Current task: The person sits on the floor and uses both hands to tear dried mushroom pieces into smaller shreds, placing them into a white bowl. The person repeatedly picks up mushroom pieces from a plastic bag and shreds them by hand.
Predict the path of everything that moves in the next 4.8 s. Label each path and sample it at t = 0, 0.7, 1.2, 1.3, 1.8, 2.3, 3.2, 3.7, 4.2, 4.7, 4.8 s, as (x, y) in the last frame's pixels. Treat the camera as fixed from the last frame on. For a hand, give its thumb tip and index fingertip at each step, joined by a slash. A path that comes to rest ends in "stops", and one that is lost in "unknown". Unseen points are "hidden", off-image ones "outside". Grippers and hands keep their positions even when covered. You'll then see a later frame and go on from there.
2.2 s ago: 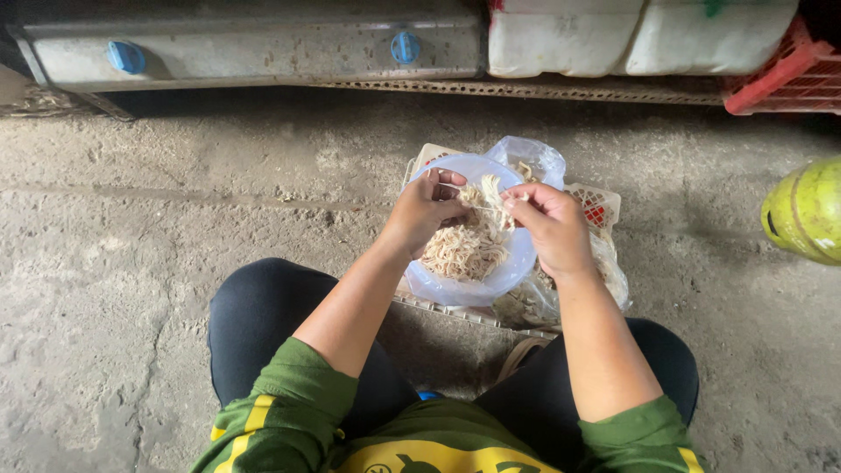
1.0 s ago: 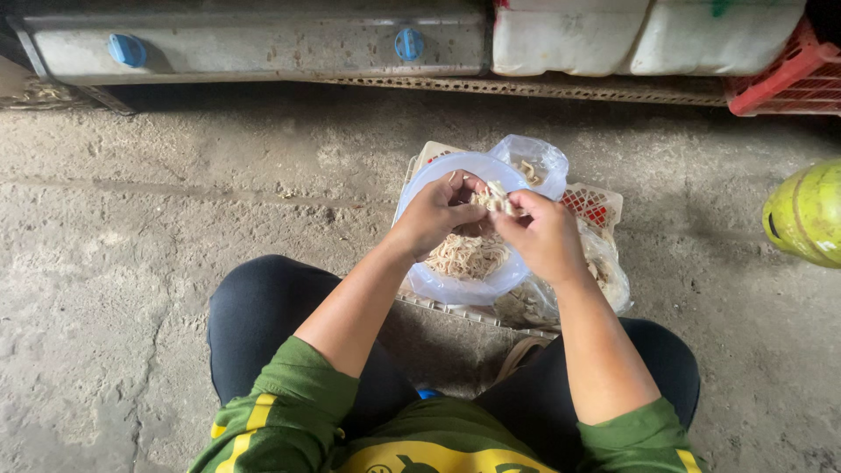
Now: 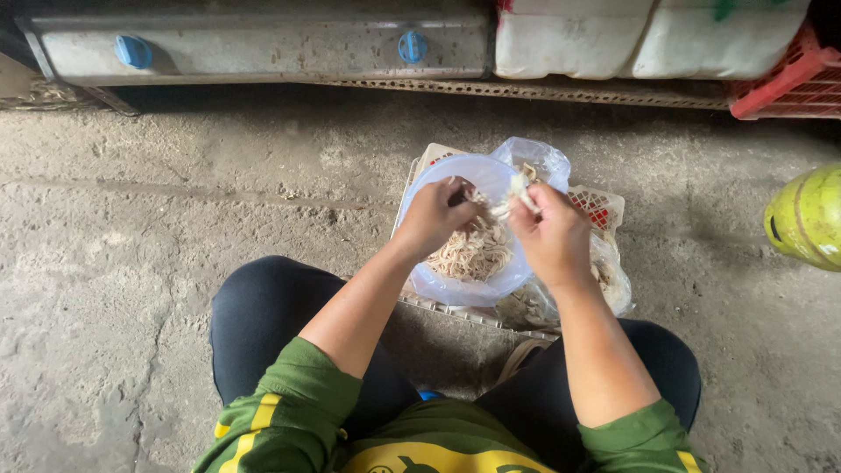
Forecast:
pale fibrous mushroom piece: (518, 193) (497, 209) (486, 203) (493, 204) (497, 188) hidden hidden hidden hidden hidden hidden
large clear plastic bag of mushroom pieces: (594, 275) (594, 275) (594, 275) (594, 275) (594, 275) (594, 275) (584, 264) (621, 267) (631, 288) (634, 276) (625, 275)
left hand: (480, 207)/(476, 207) (480, 214)/(481, 203) (474, 213)/(485, 190) (476, 213)/(481, 198) (476, 195)/(464, 187) (460, 201)/(457, 185) (490, 283)/(507, 257) (527, 258)/(540, 245) (619, 241)/(644, 233) (608, 239)/(628, 237) (568, 269)/(597, 261)
right hand: (511, 202)/(518, 198) (492, 222)/(498, 211) (480, 221)/(484, 204) (489, 216)/(492, 202) (493, 216)/(500, 195) (597, 210)/(597, 201) (613, 202)/(604, 207) (635, 213)/(625, 223) (626, 229)/(613, 230) (641, 236)/(627, 233) (645, 233)/(630, 229)

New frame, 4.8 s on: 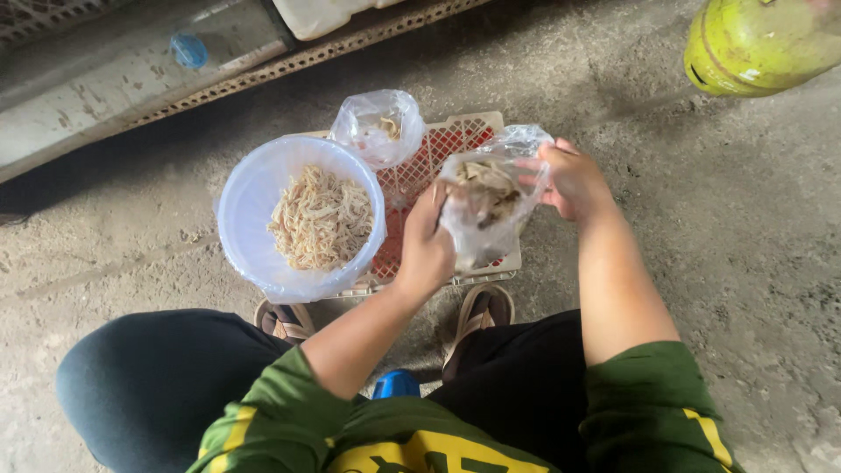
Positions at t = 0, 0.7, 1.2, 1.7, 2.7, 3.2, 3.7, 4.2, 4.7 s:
large clear plastic bag of mushroom pieces: (489, 200) (456, 207) (456, 196) (450, 195) stops
pale fibrous mushroom piece: hidden hidden hidden hidden (475, 176) (504, 145) (403, 151) (358, 166) (373, 170)
left hand: (453, 212)/(472, 193) (435, 242)/(439, 226) (420, 265)/(423, 246) (460, 261)/(464, 224) (473, 204)/(452, 172) (479, 218)/(445, 172) (398, 162)/(404, 145) (369, 177)/(372, 164) (359, 181)/(365, 166)
right hand: (538, 138)/(529, 138) (536, 128)/(522, 128) (542, 138)/(528, 141) (512, 155)/(513, 154) (481, 188)/(461, 165) (504, 155)/(499, 129) (420, 152)/(408, 130) (377, 183)/(379, 172) (401, 171)/(396, 166)

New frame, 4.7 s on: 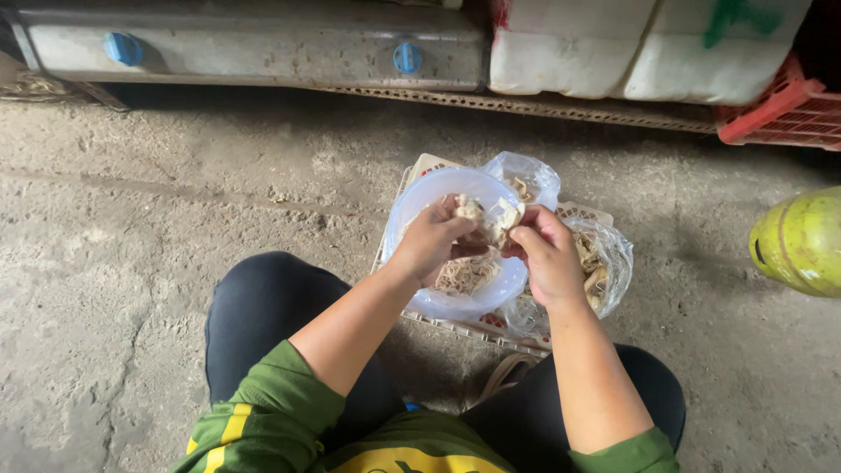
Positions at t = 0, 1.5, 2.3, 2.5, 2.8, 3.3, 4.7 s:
pale fibrous mushroom piece: (489, 217) (478, 221) (471, 222) (477, 230) stops
left hand: (473, 221)/(481, 210) (479, 230)/(480, 228) (486, 235)/(479, 238) (491, 251)/(482, 242) (491, 250)/(476, 245) (486, 247)/(479, 247) (484, 247)/(474, 251)
right hand: (515, 230)/(512, 223) (492, 244)/(491, 229) (516, 232)/(519, 224) (503, 244)/(500, 234) (511, 230)/(508, 223) (504, 238)/(507, 231) (502, 247)/(503, 232)

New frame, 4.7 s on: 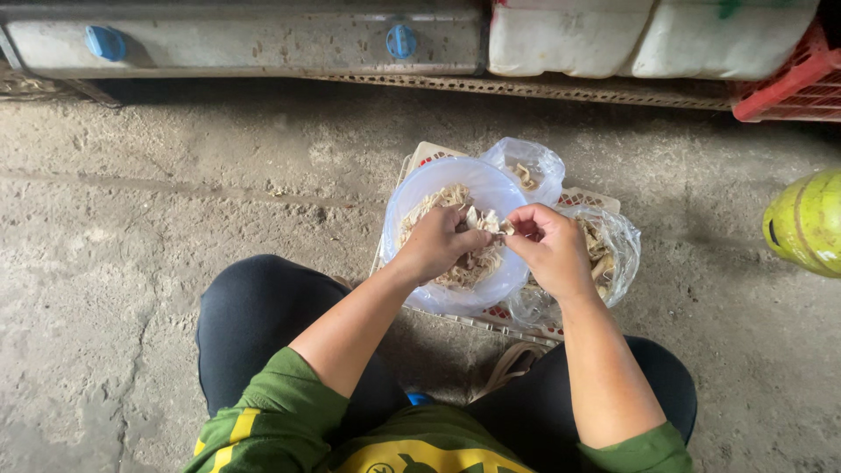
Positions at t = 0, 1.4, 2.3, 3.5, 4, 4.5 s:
left hand: (486, 237)/(476, 242) (480, 226)/(490, 207) (480, 227)/(480, 217) (471, 216)/(473, 212) (474, 228)/(480, 209) (477, 212)/(478, 211)
right hand: (505, 237)/(505, 221) (509, 223)/(511, 212) (509, 224)/(506, 220) (491, 235)/(486, 209) (487, 238)/(489, 213) (495, 229)/(495, 222)

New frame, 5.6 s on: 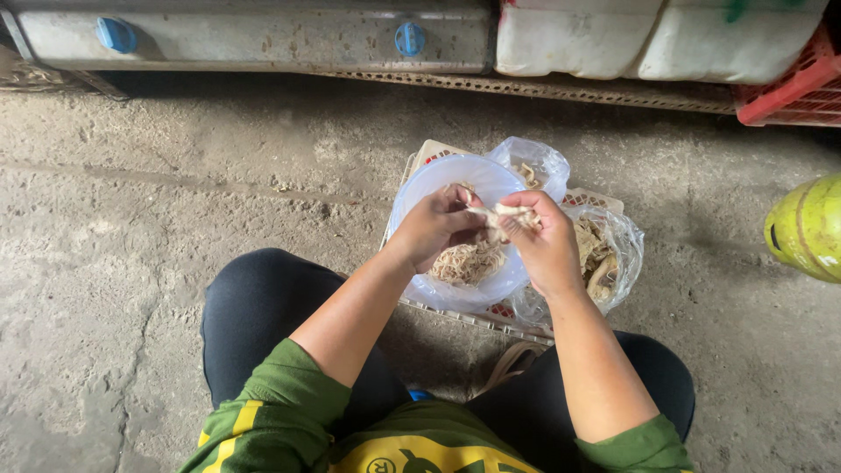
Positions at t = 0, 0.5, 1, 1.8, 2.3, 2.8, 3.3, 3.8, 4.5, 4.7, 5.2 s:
pale fibrous mushroom piece: (505, 217) (505, 217) (497, 221) (514, 212) (506, 208) (496, 206) (486, 203) (508, 210) (506, 215) stops
left hand: (479, 213)/(476, 206) (482, 223)/(483, 226) (474, 227)/(470, 228) (476, 212)/(468, 206) (463, 212)/(460, 204) (462, 205)/(460, 187) (486, 216)/(484, 198) (464, 210)/(472, 200) (456, 204)/(462, 185) (462, 205)/(459, 183) (490, 243)/(490, 217)
right hand: (492, 224)/(499, 205) (499, 215)/(506, 212) (492, 230)/(488, 212) (499, 222)/(499, 201) (487, 209)/(490, 198) (494, 217)/(488, 210) (494, 209)/(491, 192) (516, 209)/(517, 196) (438, 210)/(432, 179) (462, 218)/(461, 211) (498, 227)/(507, 219)

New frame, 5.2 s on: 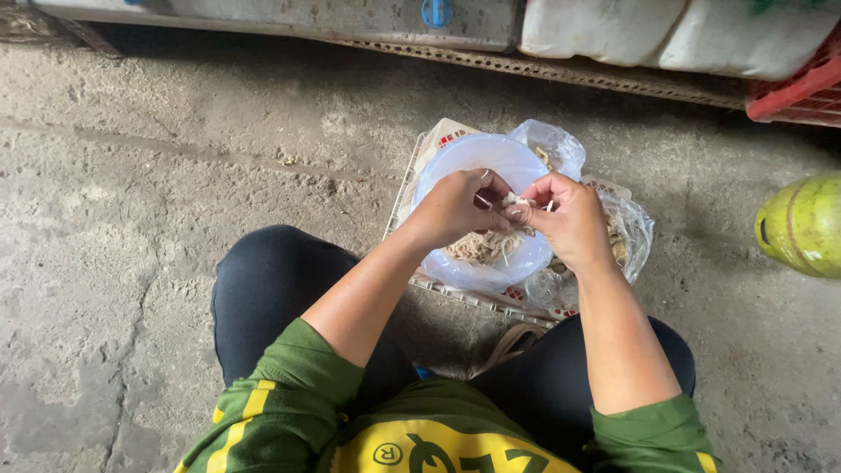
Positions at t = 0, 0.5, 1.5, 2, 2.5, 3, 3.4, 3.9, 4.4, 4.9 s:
large pale mushroom chunk: hidden hidden hidden hidden (537, 221) (595, 222) (580, 205) (512, 196) (515, 201) (508, 207)
left hand: (505, 225)/(504, 199) (506, 205)/(505, 196) (488, 188)/(482, 186) (471, 211)/(470, 169) (459, 204)/(463, 169) (491, 211)/(488, 173) (536, 205)/(536, 192) (506, 229)/(503, 180) (501, 223)/(512, 177) (502, 224)/(503, 189)
right hand: (511, 210)/(521, 202) (514, 192)/(524, 191) (633, 187)/(626, 183) (533, 237)/(561, 205) (527, 236)/(542, 201) (583, 234)/(600, 198) (569, 243)/(589, 192) (517, 219)/(524, 185) (535, 207)/(536, 182) (506, 240)/(518, 193)

